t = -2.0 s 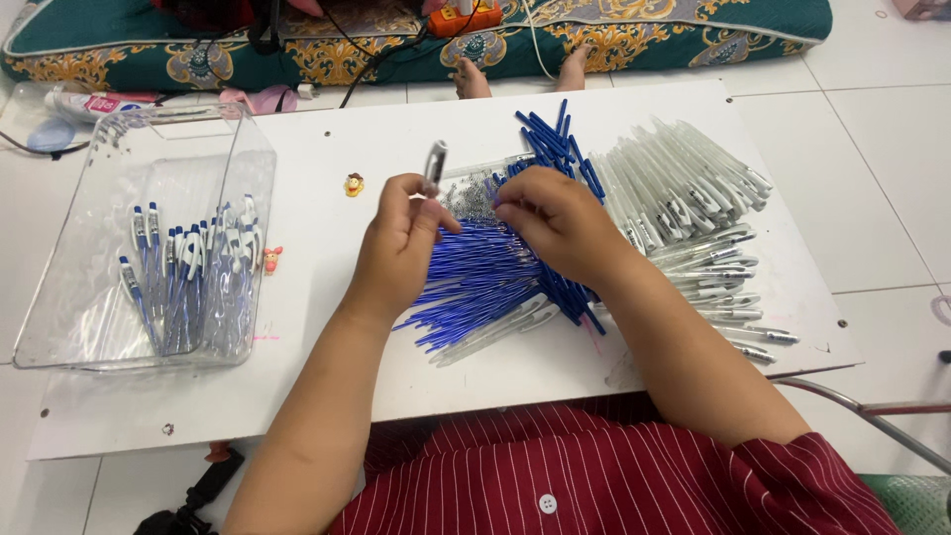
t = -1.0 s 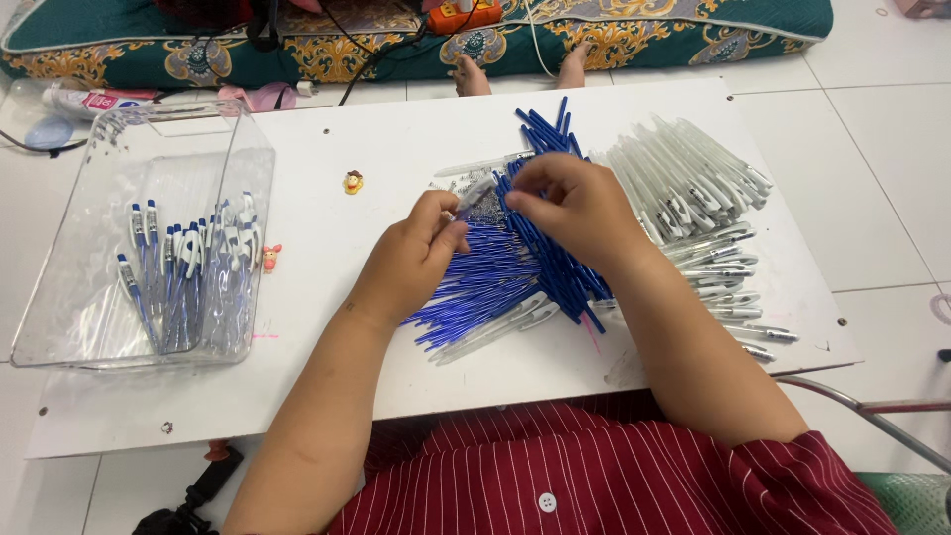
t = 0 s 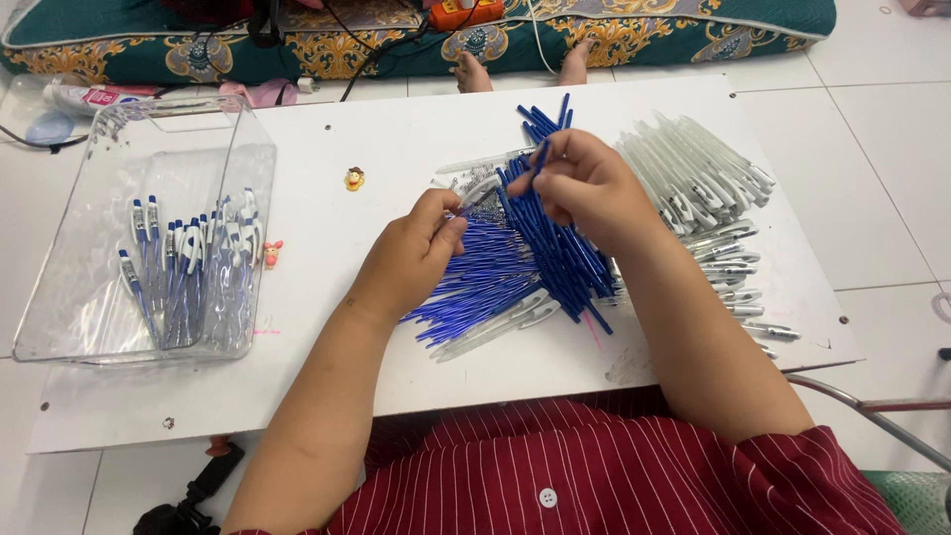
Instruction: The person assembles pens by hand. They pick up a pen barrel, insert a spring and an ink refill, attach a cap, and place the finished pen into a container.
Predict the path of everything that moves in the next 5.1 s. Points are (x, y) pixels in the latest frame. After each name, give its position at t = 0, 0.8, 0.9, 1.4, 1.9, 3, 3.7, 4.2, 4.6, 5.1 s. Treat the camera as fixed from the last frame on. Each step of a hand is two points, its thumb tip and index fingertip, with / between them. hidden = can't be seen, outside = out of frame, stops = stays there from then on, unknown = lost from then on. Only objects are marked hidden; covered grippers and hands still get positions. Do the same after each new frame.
clear pen barrel with white clip: (458, 208) (467, 215) (468, 217) (464, 218) (468, 219) (466, 215) (153, 185) (160, 199) stops
dark blue pen cap: (538, 160) (520, 184) (518, 187) hidden hidden hidden hidden hidden hidden hidden
clear pen barrel with white clip: hidden hidden hidden hidden hidden hidden hidden hidden (579, 223) (559, 177)
left hand: (460, 217)/(463, 214) (465, 230)/(467, 225) (467, 231)/(469, 225) (463, 230)/(465, 226) (465, 231)/(467, 224) (470, 232)/(468, 230) (196, 205)/(193, 193) (456, 226)/(456, 225) (443, 217)/(445, 219) (477, 214)/(484, 188)
right hand: (539, 187)/(534, 165) (531, 166)/(527, 179) (526, 164)/(518, 189) (522, 168)/(522, 194) (511, 178)/(519, 205) (513, 173)/(506, 181) (598, 201)/(618, 201) (583, 223)/(601, 218) (586, 228)/(607, 224) (560, 167)/(562, 179)

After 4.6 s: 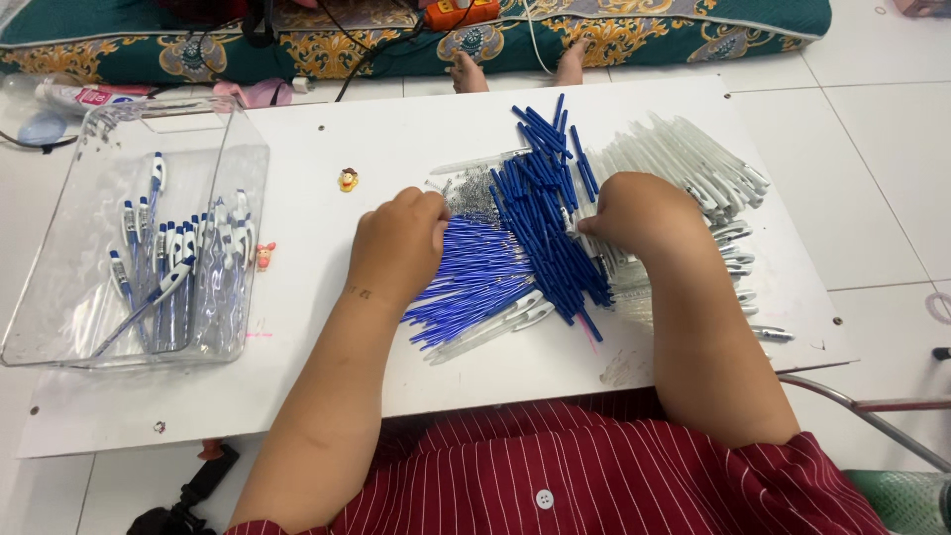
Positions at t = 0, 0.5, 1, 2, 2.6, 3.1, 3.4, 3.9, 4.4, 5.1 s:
clear pen barrel with white clip: (576, 226) (557, 179) (436, 184) (454, 214) (461, 222) (444, 199) (418, 188) (453, 212) (461, 221) (452, 209)
thin blue ink refill: hidden hidden hidden hidden hidden hidden hidden (551, 152) (513, 184) hidden
left hand: (440, 220)/(442, 222) (475, 218)/(481, 191) (465, 202)/(480, 177) (467, 218)/(476, 197) (475, 225)/(484, 210) (450, 203)/(455, 195) (426, 186)/(432, 181) (462, 213)/(471, 218) (472, 224)/(474, 223) (458, 209)/(461, 208)
right hand: (584, 230)/(604, 227) (557, 170)/(559, 182) (496, 198)/(492, 197) (509, 190)/(497, 185) (492, 200)/(482, 192) (482, 261)/(475, 256) (491, 241)/(486, 237) (534, 172)/(529, 166) (495, 205)/(496, 199) (505, 219)/(508, 215)

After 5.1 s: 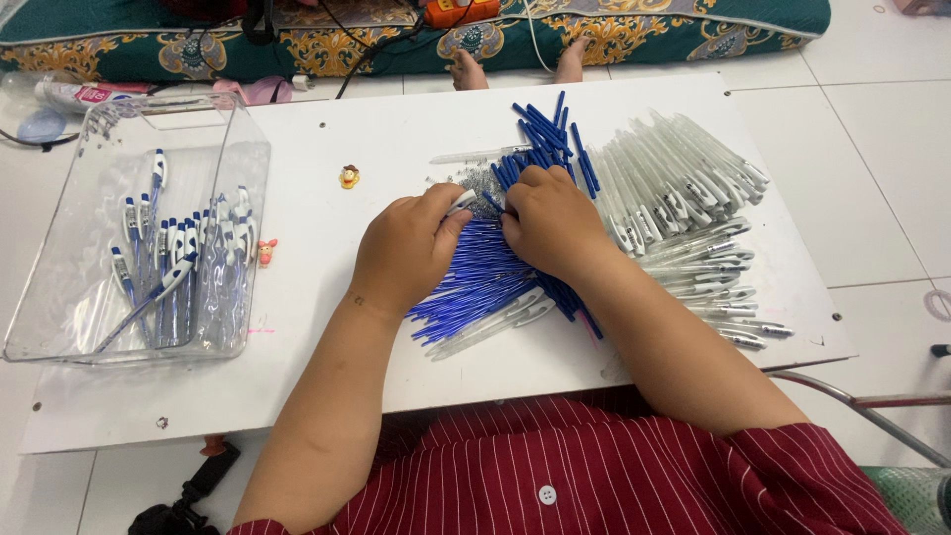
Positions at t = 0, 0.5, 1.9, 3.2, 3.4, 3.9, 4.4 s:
clear pen barrel with white clip: (455, 205) (450, 203) (457, 229) stops
dark blue pen cap: hidden (488, 183) (493, 214) hidden hidden hidden hidden
left hand: (461, 204)/(463, 203) (457, 203)/(460, 192) (473, 235)/(471, 230) (468, 235)/(472, 244) stops
right hand: (507, 216)/(509, 212) (512, 192)/(507, 185) (495, 206)/(489, 207) (499, 192)/(502, 213) (502, 189)/(500, 215) (501, 197)/(491, 205) (499, 199)/(487, 196)

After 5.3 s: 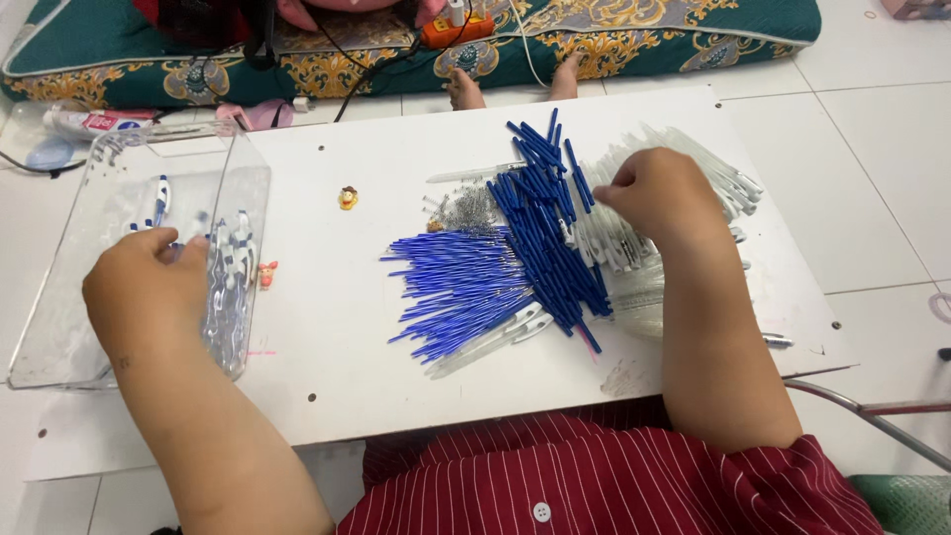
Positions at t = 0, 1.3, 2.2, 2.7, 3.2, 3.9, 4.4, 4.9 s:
clear pen barrel with white clip: hidden (483, 207) (435, 204) (445, 206) (439, 200) (431, 196) (399, 178) (445, 200)
left hand: (196, 243)/(173, 237) (456, 223)/(466, 211) (436, 209)/(436, 196) (442, 212)/(448, 203) (441, 209)/(445, 205) (428, 205)/(429, 206) (395, 189)/(401, 196) (441, 210)/(451, 212)
right hand: (599, 192)/(615, 203) (512, 194)/(507, 192) (501, 216)/(492, 209) (520, 190)/(513, 181) (510, 200)/(497, 170) (482, 267)/(480, 263) (493, 242)/(485, 243) (552, 160)/(559, 145)

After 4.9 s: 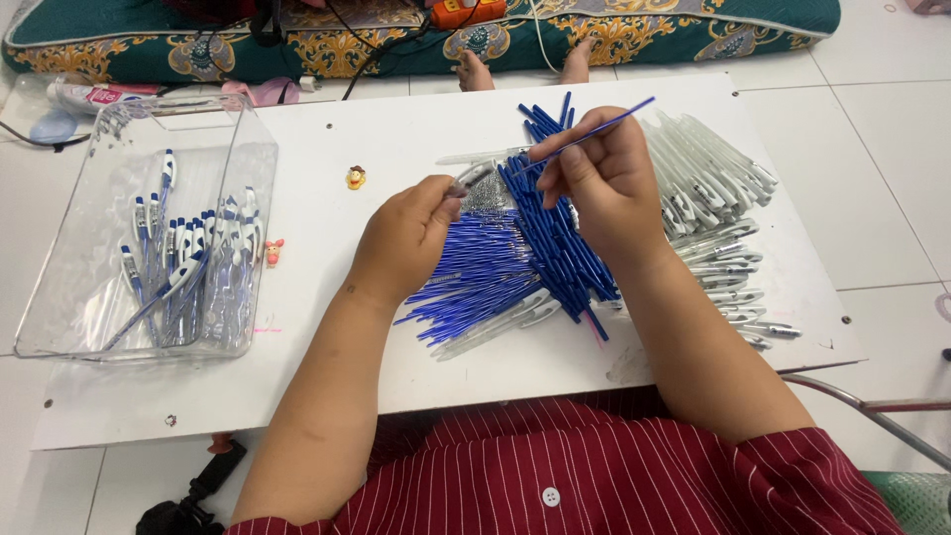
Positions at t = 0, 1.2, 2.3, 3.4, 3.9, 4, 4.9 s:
clear pen barrel with white clip: (458, 186) (452, 190) (475, 211) (467, 205) (467, 201) (465, 201) (169, 151)
left hand: (454, 196)/(463, 199) (451, 198)/(451, 200) (476, 233)/(485, 248) (468, 215)/(482, 200) (462, 213)/(473, 193) (463, 212)/(474, 192) (179, 187)/(189, 192)
right hand: (570, 148)/(578, 132) (519, 197)/(525, 189) (476, 211)/(459, 199) (525, 169)/(516, 162) (521, 175)/(509, 156) (519, 178)/(508, 157) (567, 149)/(558, 136)

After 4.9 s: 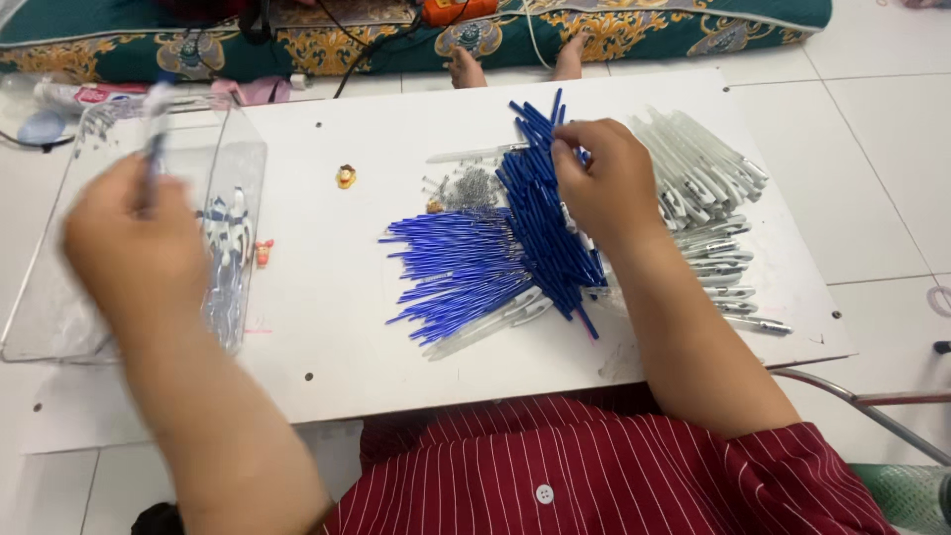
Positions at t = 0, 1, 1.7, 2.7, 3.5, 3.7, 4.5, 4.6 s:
clear pen barrel with white clip: (153, 152) (156, 233) stops
clear pen barrel with white clip: hidden (550, 183) (492, 238) (428, 171) (430, 174) (438, 184) (448, 197) (449, 196)
small metal spring: hidden hidden hidden hidden hidden (479, 182) (492, 168) (492, 168)
left hand: (165, 188)/(176, 193) (383, 192)/(384, 198) (478, 233)/(489, 218) (416, 175)/(423, 171) (420, 175)/(428, 172) (426, 179)/(437, 178) (434, 188)/(448, 187) (434, 190)/(448, 188)
right hand: (560, 146)/(552, 133) (567, 225)/(587, 218) (510, 248)/(508, 245) (452, 281)/(433, 277) (457, 228)/(446, 222) (490, 186)/(478, 176) (514, 160)/(494, 157) (513, 160)/(495, 157)

